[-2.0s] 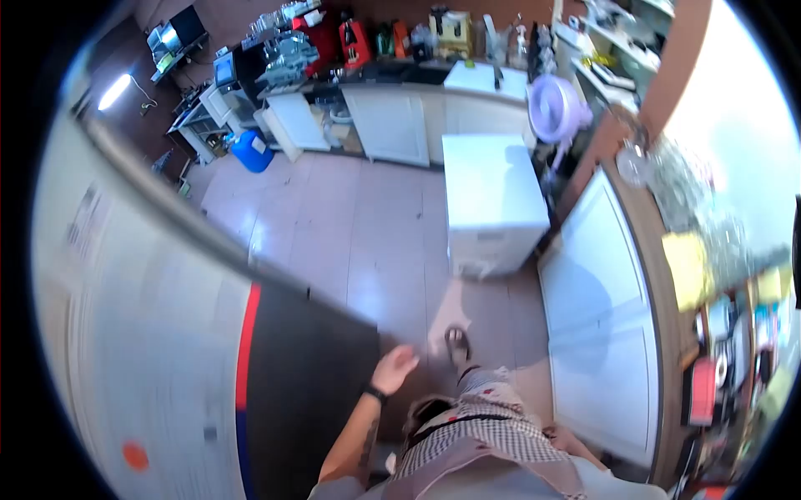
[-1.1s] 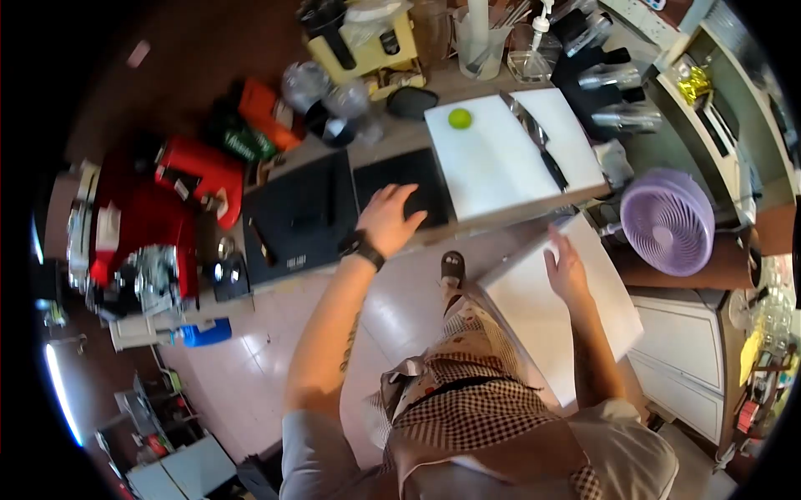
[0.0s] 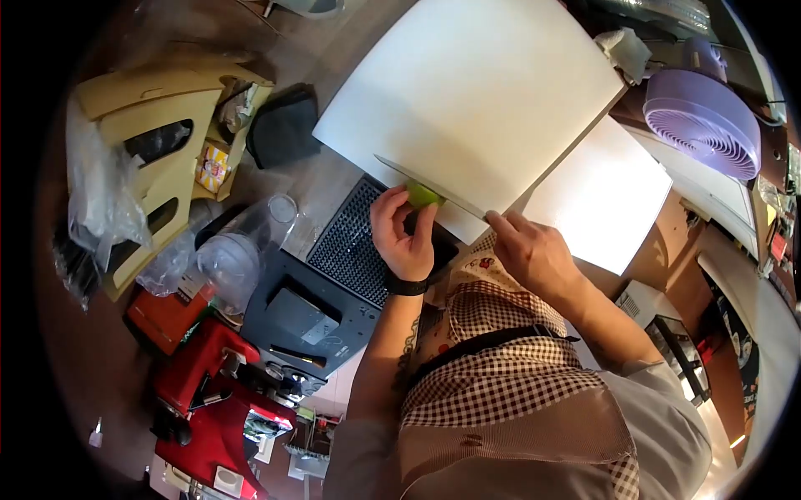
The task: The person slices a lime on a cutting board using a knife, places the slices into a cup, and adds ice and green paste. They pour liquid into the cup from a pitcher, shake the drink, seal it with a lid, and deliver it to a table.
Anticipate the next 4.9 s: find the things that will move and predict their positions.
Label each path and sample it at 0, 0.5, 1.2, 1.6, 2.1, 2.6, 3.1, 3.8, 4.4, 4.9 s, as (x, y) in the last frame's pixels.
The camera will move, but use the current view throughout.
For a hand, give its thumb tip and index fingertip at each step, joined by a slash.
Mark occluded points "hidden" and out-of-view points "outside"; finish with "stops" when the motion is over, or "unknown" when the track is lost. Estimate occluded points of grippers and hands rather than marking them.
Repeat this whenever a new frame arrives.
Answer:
black-handled kitchen knife: (451, 196) (474, 199) (482, 220) (447, 189) (489, 212) (484, 212) (458, 179) (476, 205) (468, 199) (482, 215)
right hand: (500, 241)/(490, 211) (531, 242)/(526, 223) (540, 265)/(538, 250) (497, 222)/(501, 213) (536, 252)/(542, 244) (532, 250)/(538, 244) (504, 217)/(512, 209) (519, 238)/(521, 225) (511, 234)/(514, 222) (533, 256)/(538, 247)

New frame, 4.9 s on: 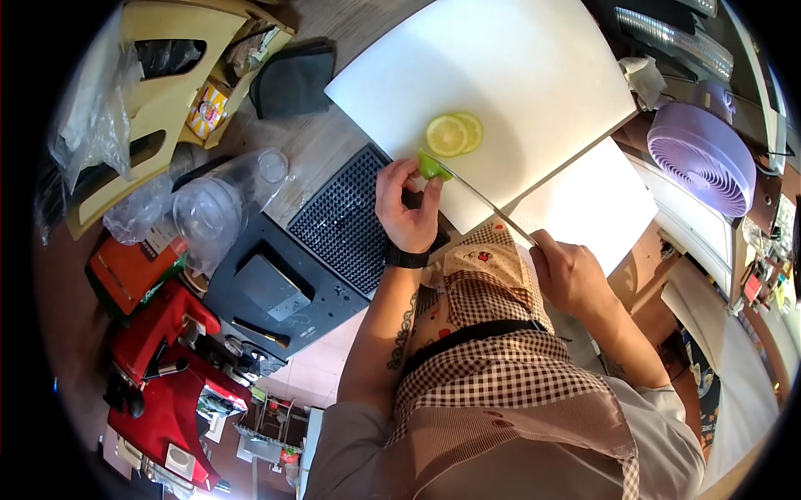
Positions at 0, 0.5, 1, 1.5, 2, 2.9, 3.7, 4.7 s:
black-handled kitchen knife: (488, 204) (486, 204) (487, 203) (486, 203) (484, 200) (439, 163) (535, 61) (519, 78)
green lime piece: (433, 167) (431, 165) (431, 165) (431, 163) (428, 163) (425, 156) (396, 107) (396, 107)
lime slices: (453, 134) (453, 134) (453, 134) (453, 134) (453, 134) (453, 134) (471, 99) (196, 223)
clear plastic shaker top: (208, 214) (208, 214) (208, 214) (208, 214) (208, 214) (208, 214) (208, 214) (327, 128)
left hand: (439, 177)/(418, 162) (438, 176)/(418, 160) (438, 176)/(418, 159) (437, 174)/(418, 158) (434, 173)/(417, 158) (420, 164)/(409, 152) (470, 150)/(483, 124) (208, 264)/(164, 240)
right hand: (534, 253)/(539, 245) (532, 255)/(536, 247) (533, 254)/(540, 247) (532, 254)/(538, 247) (528, 247)/(538, 243) (480, 207)/(489, 202) (572, 136)/(571, 97) (321, 204)/(223, 94)

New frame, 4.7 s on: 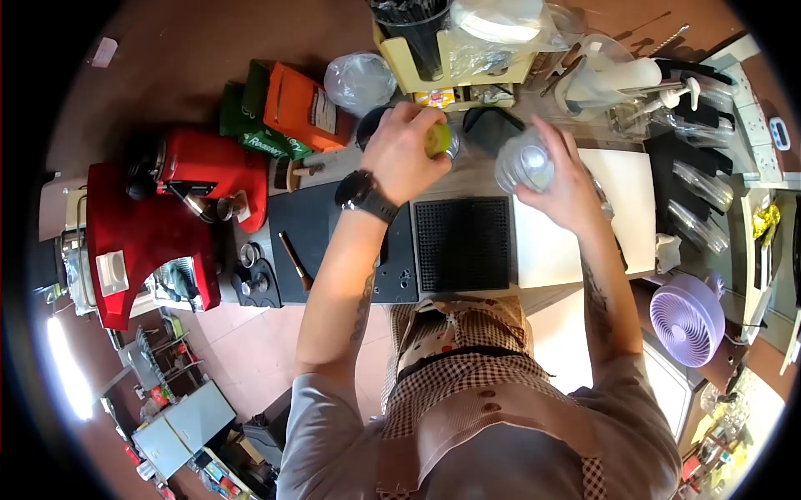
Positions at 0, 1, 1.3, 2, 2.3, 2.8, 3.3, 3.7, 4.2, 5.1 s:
lime slices: (436, 137) (461, 218) (458, 223) stops
clear plastic shaker cup: (442, 140) (447, 228) stops
clear plastic shaker top: (524, 165) (572, 200) (572, 200) (572, 200) (572, 200) (569, 198) (600, 220) (612, 243) (577, 234) (604, 154)
clear plastic dome lid: hidden hidden hidden hidden hidden hidden hidden (586, 198) (444, 231) (416, 232)
left hand: (438, 158)/(439, 123) (464, 253)/(432, 199) (464, 260)/(423, 207) (405, 348)/(408, 332) (405, 333)/(404, 317) (409, 326)/(408, 308) (546, 272)/(543, 217) (576, 226)/(583, 173) (464, 266)/(406, 182) (442, 263)/(373, 202)
right hand: (519, 187)/(535, 118) (664, 146)/(682, 127) (661, 95)/(673, 61) (569, 98)/(570, 97) (516, 137)/(519, 125) (576, 211)/(582, 155) (631, 225)/(606, 192) (602, 255)/(628, 220) (586, 222)/(587, 209) (594, 171)/(621, 136)

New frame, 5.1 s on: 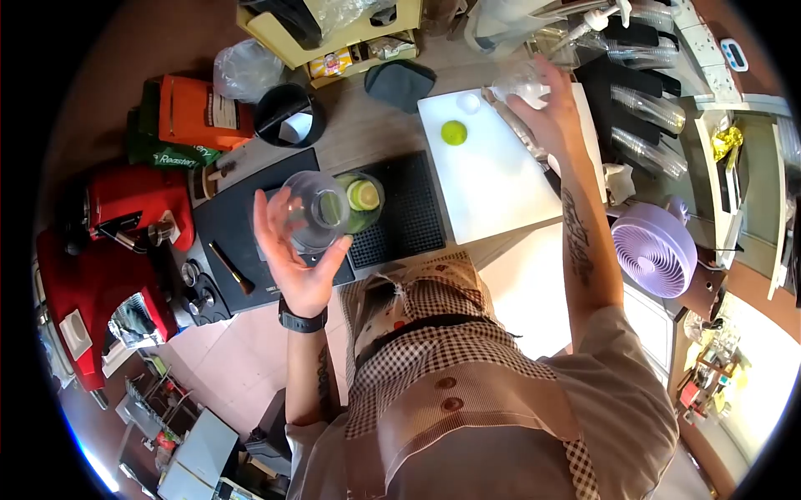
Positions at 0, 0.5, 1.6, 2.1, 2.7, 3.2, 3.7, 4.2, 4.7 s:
lime slices: (363, 195) (348, 199) (353, 202) (352, 204) (309, 274) (207, 391) (182, 426) (153, 398) (124, 387)
clear plastic shaker cup: (358, 203) (350, 208) (352, 209) (360, 203) (328, 255) (269, 413) (188, 412) (159, 390) (127, 376)
clear plastic shaker top: (526, 85) (514, 147) (511, 149) (511, 149) (511, 149) hidden hidden hidden hidden
clear plastic dome lid: (310, 211) hidden hidden hidden hidden (215, 427) (172, 421) (147, 395) (117, 382)
white muddler: outside outside outside outside (479, 33) hidden hidden hidden hidden
left hand: (346, 238)/(259, 191) (366, 233)/(304, 183) (383, 223)/(320, 187) (385, 225)/(325, 187) (334, 302)/(273, 265) (269, 437)/(240, 426) (183, 429)/(173, 422) (153, 402)/(148, 393) (126, 389)/(117, 382)
right hand: (513, 102)/(540, 60) (501, 162)/(521, 112) (493, 38)/(556, 6) outside (388, 300)/(394, 245) (226, 438)/(207, 419) (156, 402)/(159, 398) (105, 362)/(104, 356) (99, 362)/(94, 357)

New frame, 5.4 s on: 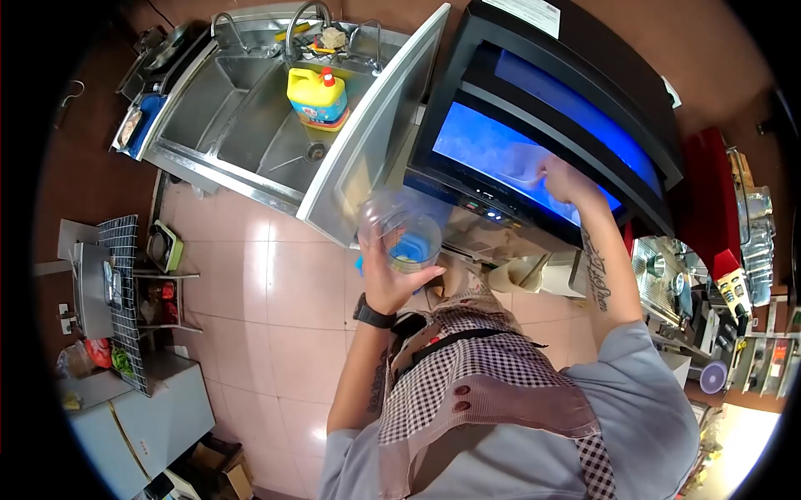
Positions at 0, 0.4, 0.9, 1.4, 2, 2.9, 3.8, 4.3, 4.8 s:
clear plastic shaker cup: (411, 242) (417, 226) (419, 214) (412, 205) (436, 221) (431, 210) (524, 407) (662, 400) (696, 396)
clear plastic dome lid: (387, 216) (393, 201) (393, 193) (386, 180) (422, 192) (405, 180) (544, 367) (675, 410) (697, 395)
white ice scoop: (523, 165) (503, 169) (508, 146) (499, 175) (498, 207) (508, 192) hidden hidden hidden
left hand: (441, 272)/(376, 212) (445, 256)/(384, 195) (444, 245)/(382, 188) (437, 233)/(376, 171) (451, 250)/(413, 177) (451, 240)/(397, 175) (522, 452)/(523, 305) (648, 417)/(670, 389) (686, 400)/(700, 388)
right hand: (545, 179)/(537, 173) (528, 180)/(521, 173) (535, 179)/(529, 172) (548, 208)/(539, 206) (554, 210)/(543, 210) (565, 206)/(553, 199) (599, 294)/(556, 283) (668, 409)/(682, 400) (699, 394)/(706, 390)

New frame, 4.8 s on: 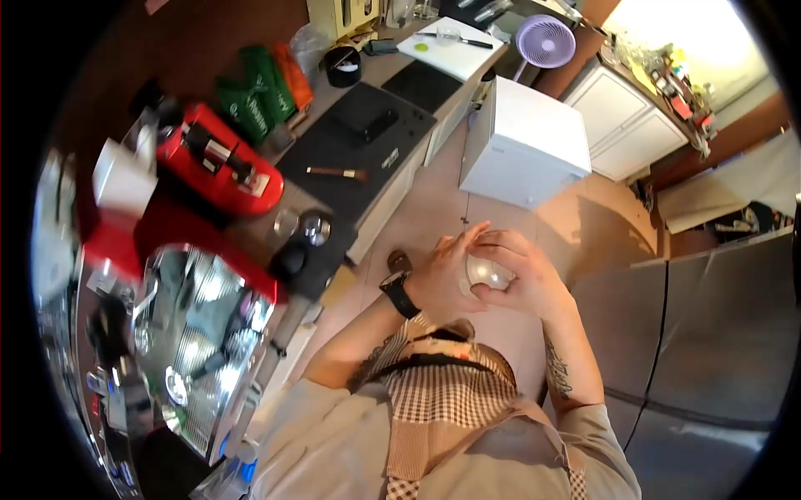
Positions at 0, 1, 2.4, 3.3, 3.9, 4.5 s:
clear plastic shaker cup: (486, 275) (416, 42) (413, 47) (423, 71) (420, 52) hidden
white muddler: hidden outside (425, 8) hidden hidden hidden
left hand: (485, 300)/(484, 224) (443, 47)/(393, 42) (432, 48)/(401, 41) (428, 52)/(401, 44) (426, 44)/(401, 37) unknown
right hand: (478, 278)/(474, 248) outside outside (411, 15)/(409, 18) (409, 5)/(408, 8) unknown

